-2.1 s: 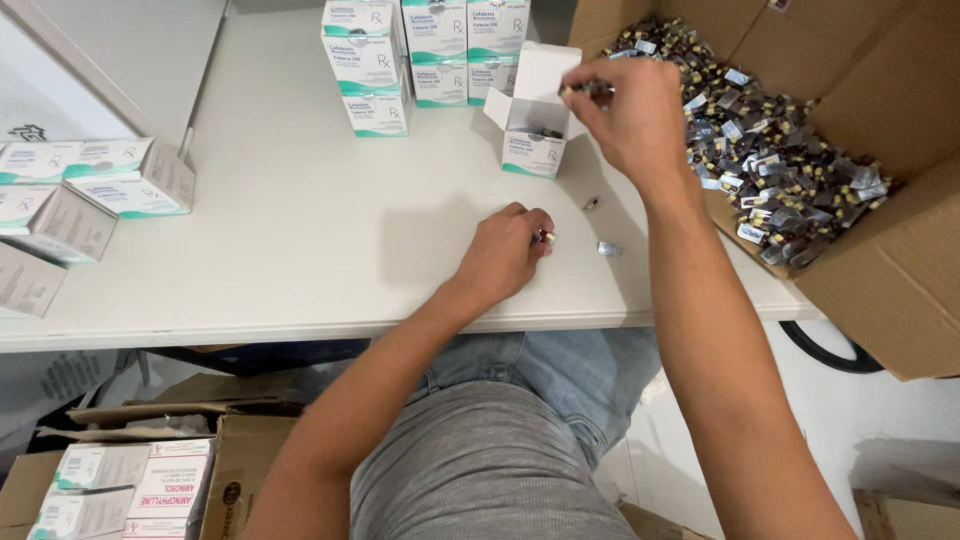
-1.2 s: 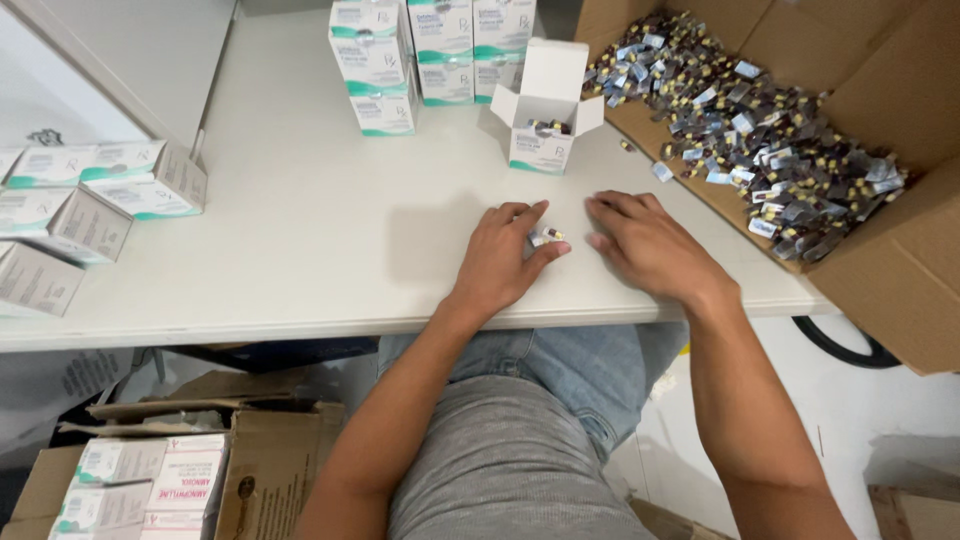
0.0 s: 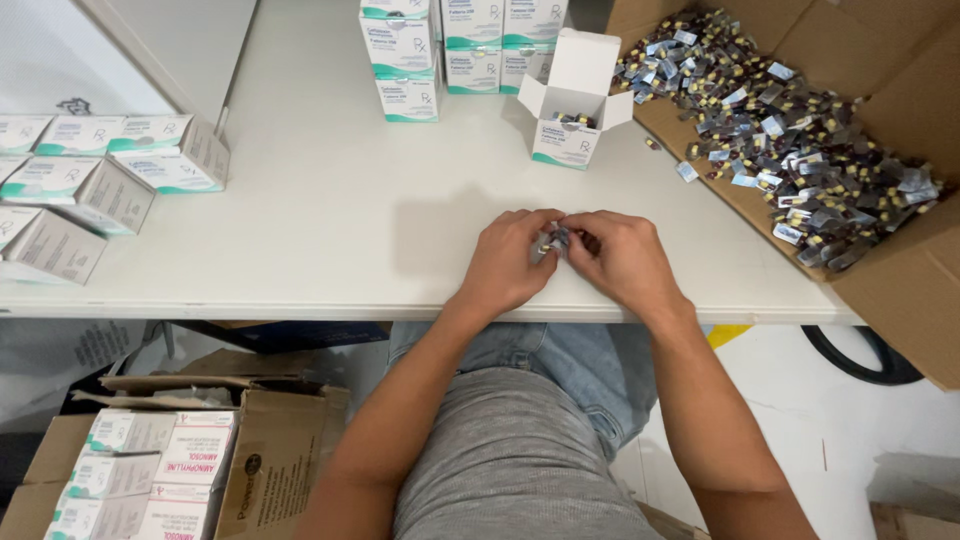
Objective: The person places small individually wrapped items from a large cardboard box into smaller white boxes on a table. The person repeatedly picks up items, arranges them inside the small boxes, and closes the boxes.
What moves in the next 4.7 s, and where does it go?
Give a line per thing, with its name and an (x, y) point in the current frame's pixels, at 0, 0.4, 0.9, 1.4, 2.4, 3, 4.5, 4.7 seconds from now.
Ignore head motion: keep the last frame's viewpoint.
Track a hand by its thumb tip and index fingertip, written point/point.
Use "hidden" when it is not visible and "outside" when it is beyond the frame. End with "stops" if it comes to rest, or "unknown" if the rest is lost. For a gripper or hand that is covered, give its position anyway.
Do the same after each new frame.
small bunch of wrapped capsules: (552, 240) (557, 236) (559, 240) (556, 236) (561, 229) (592, 72) hidden hidden
left hand: (553, 253)/(561, 216) (551, 246)/(553, 218) (547, 244)/(549, 222) (539, 236)/(539, 207) (536, 233)/(531, 197) (545, 238)/(525, 200) stops
right hand: (570, 240)/(564, 222) (575, 239)/(568, 220) (609, 59)/(608, 29) (556, 244)/(551, 206) (559, 237)/(562, 224) (580, 76)/(592, 54) (721, 135)/(748, 113) (730, 123)/(749, 106)

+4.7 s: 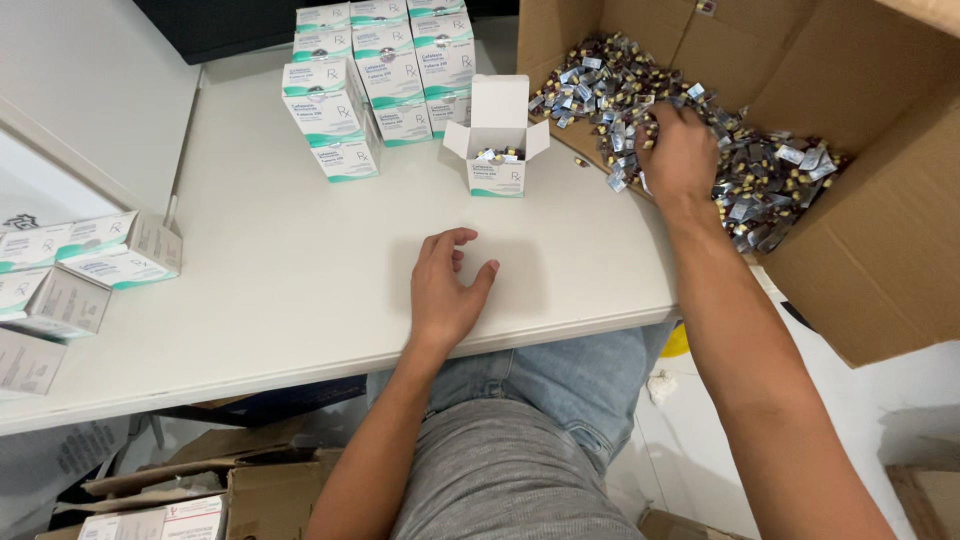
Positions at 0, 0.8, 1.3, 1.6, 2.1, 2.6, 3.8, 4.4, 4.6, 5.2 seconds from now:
handful of wrapped capsules: (655, 129) (479, 264) (483, 269) (490, 265) (487, 261) (477, 265) stops
left hand: (493, 266)/(472, 237) (511, 307)/(457, 227) (508, 290)/(458, 233) (502, 309)/(451, 223) (480, 275)/(471, 249) (471, 221)/(467, 222) (481, 117)/(466, 117) (478, 120)/(466, 112) (486, 117)/(479, 107) (486, 180)/(482, 173)
right hand: (642, 131)/(655, 114) (470, 274)/(464, 242) (484, 253)/(471, 237) (512, 295)/(512, 222) (501, 291)/(493, 242) (500, 284)/(497, 244) (496, 280)/(491, 243) (494, 281)/(491, 243) (494, 280)/(490, 241) (507, 264)/(507, 224)

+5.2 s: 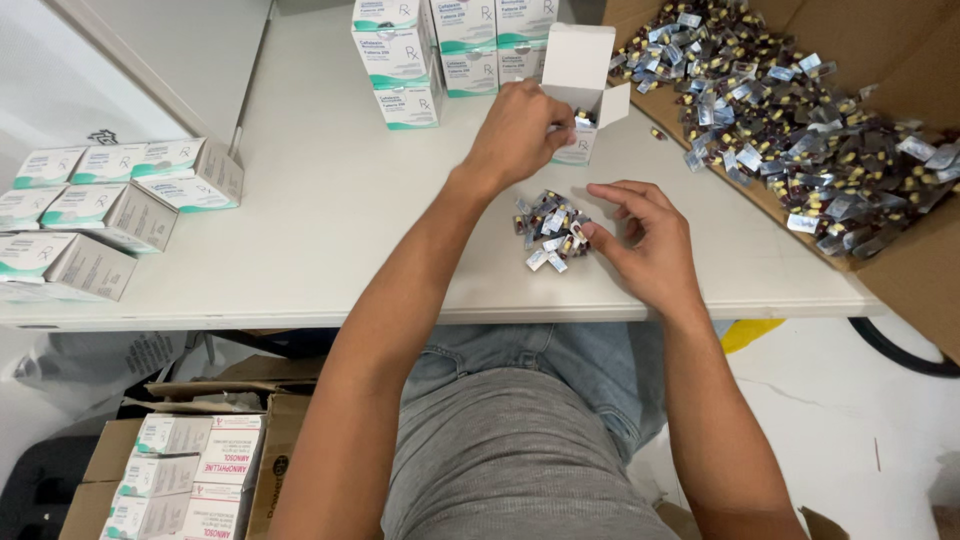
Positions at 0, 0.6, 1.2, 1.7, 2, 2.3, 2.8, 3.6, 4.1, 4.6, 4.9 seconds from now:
open white medicine box: (576, 125) (559, 163) stops
handful of wrapped capsules: (550, 229) (561, 234) (567, 232) (567, 236) (566, 234) (570, 230) (564, 232) (564, 232) (564, 232) (588, 228) (589, 228)
few wrapped capsules: hidden hidden hidden hidden hidden (551, 234) (563, 117) (561, 99) hidden hidden hidden
left hand: (572, 139)/(568, 132) (569, 268)/(534, 204) (550, 241)/(545, 229) (579, 251)/(542, 204) (578, 263)/(554, 220) (566, 246)/(558, 229) (585, 124)/(570, 101) (585, 104)/(576, 89) (592, 152)/(578, 116) (570, 244)/(564, 229) (562, 222)/(566, 219)
right hand: (583, 233)/(590, 191) (601, 218)/(602, 188) (602, 228)/(592, 205) (628, 212)/(612, 194) (597, 234)/(591, 208) (591, 238)/(585, 211) (591, 231)/(588, 208) (590, 230)/(587, 207) (613, 218)/(613, 192) stops

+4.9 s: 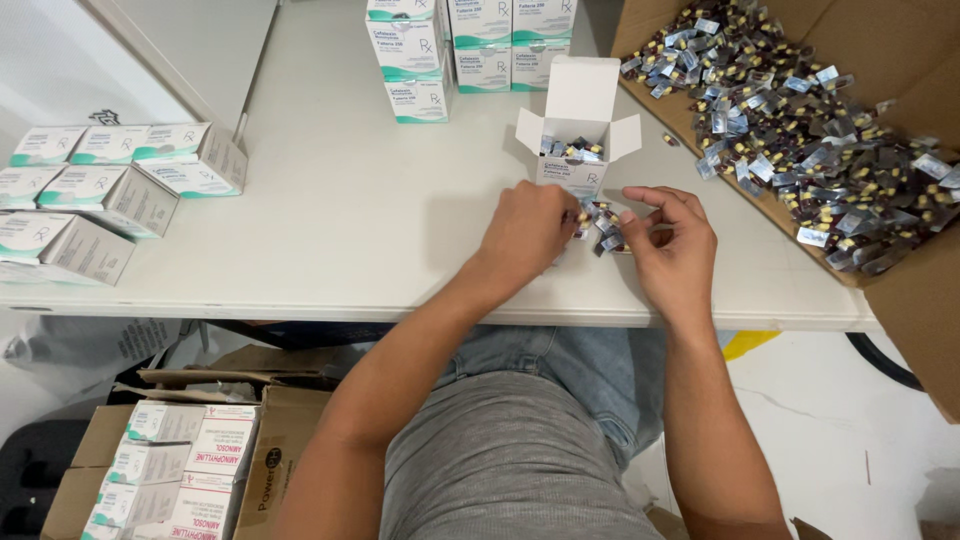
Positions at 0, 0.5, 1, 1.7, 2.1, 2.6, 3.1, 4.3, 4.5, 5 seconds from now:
handful of wrapped capsules: (598, 225) (578, 230) (578, 230) (578, 230) (578, 230) (574, 224) (564, 234) (563, 235) (555, 235) (554, 237)
left hand: (572, 219)/(576, 215) (592, 105)/(582, 83) (604, 98)/(583, 83) (494, 82)/(496, 71) (499, 152)/(503, 153) (579, 280)/(544, 188) (564, 245)/(562, 221) (560, 236)/(549, 221) (528, 217)/(526, 198) (556, 240)/(546, 210)
right hand: (622, 216)/(627, 193) (621, 218)/(625, 194) (620, 216)/(624, 193) (619, 216)/(623, 193) (619, 218)/(623, 196) (591, 236)/(595, 203) (582, 242)/(573, 217) (573, 152)/(577, 119) (564, 249)/(571, 191) (576, 227)/(567, 214)

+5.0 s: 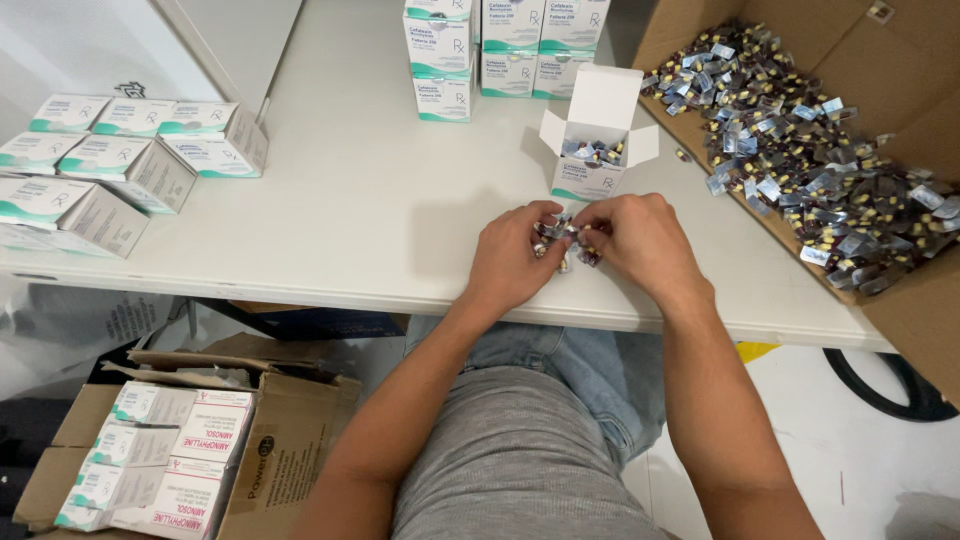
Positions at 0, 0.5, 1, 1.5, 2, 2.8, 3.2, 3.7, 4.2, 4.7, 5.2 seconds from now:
left hand: (565, 243)/(557, 212) (563, 240)/(554, 214) (568, 269)/(562, 226) (565, 252)/(557, 232) (562, 251)/(564, 230) (565, 259)/(565, 223) (563, 253)/(563, 225) (566, 253)/(568, 228) (568, 251)/(570, 227) (570, 254)/(566, 217) (564, 269)/(558, 216)
right hand: (585, 231)/(578, 218) (603, 142)/(584, 110) (576, 252)/(567, 210) (579, 240)/(579, 225) (606, 162)/(609, 138) (580, 242)/(578, 227) (605, 213)/(607, 197) (627, 118)/(635, 99) (634, 120)/(640, 101) (623, 237)/(617, 212) (585, 265)/(585, 222)

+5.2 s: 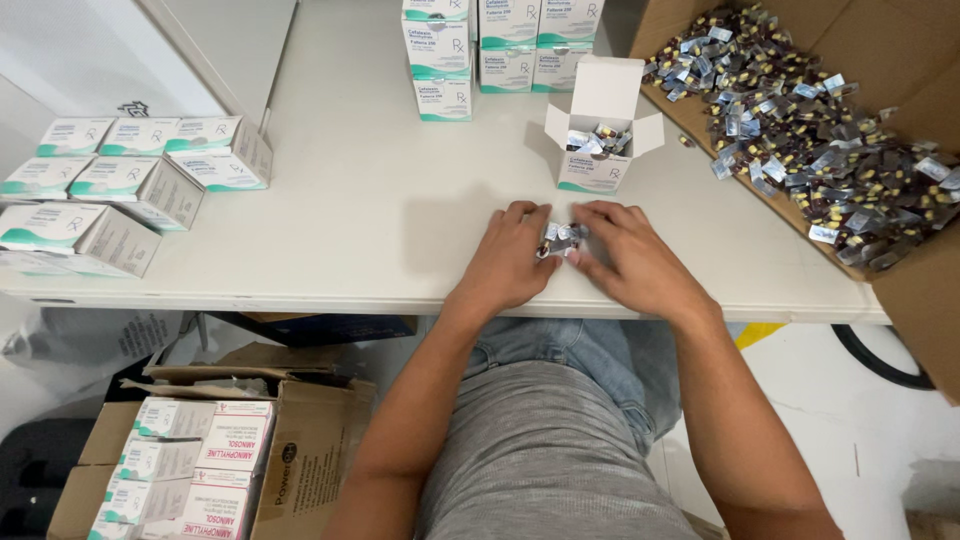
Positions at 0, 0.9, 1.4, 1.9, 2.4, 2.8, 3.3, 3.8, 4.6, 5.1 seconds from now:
handful of wrapped capsules: (561, 240) (566, 233) (583, 234) (586, 235) (590, 222) (612, 103) (611, 92) hidden hidden hidden
few wrapped capsules: hidden (548, 229) (599, 123) (595, 100) hidden hidden hidden hidden hidden hidden
few wrapped capsules: hidden hidden hidden hidden hidden hidden hidden hidden (589, 132) (728, 109)
left hand: (555, 259)/(546, 206) (556, 237)/(564, 221) (601, 137)/(607, 117) (608, 110)/(605, 74) (584, 111)/(563, 77) (564, 115)/(562, 94) (564, 113)/(563, 95) (566, 116)/(566, 98) (560, 117)/(531, 85) (565, 128)/(551, 134)
right hand: (575, 254)/(573, 210) (578, 243)/(577, 221) (578, 240)/(573, 220) (581, 241)/(575, 222) (591, 230)/(583, 211) (616, 108)/(618, 84) (621, 90)/(624, 75) (614, 132)/(606, 114) (597, 128)/(601, 113) (709, 111)/(729, 87)

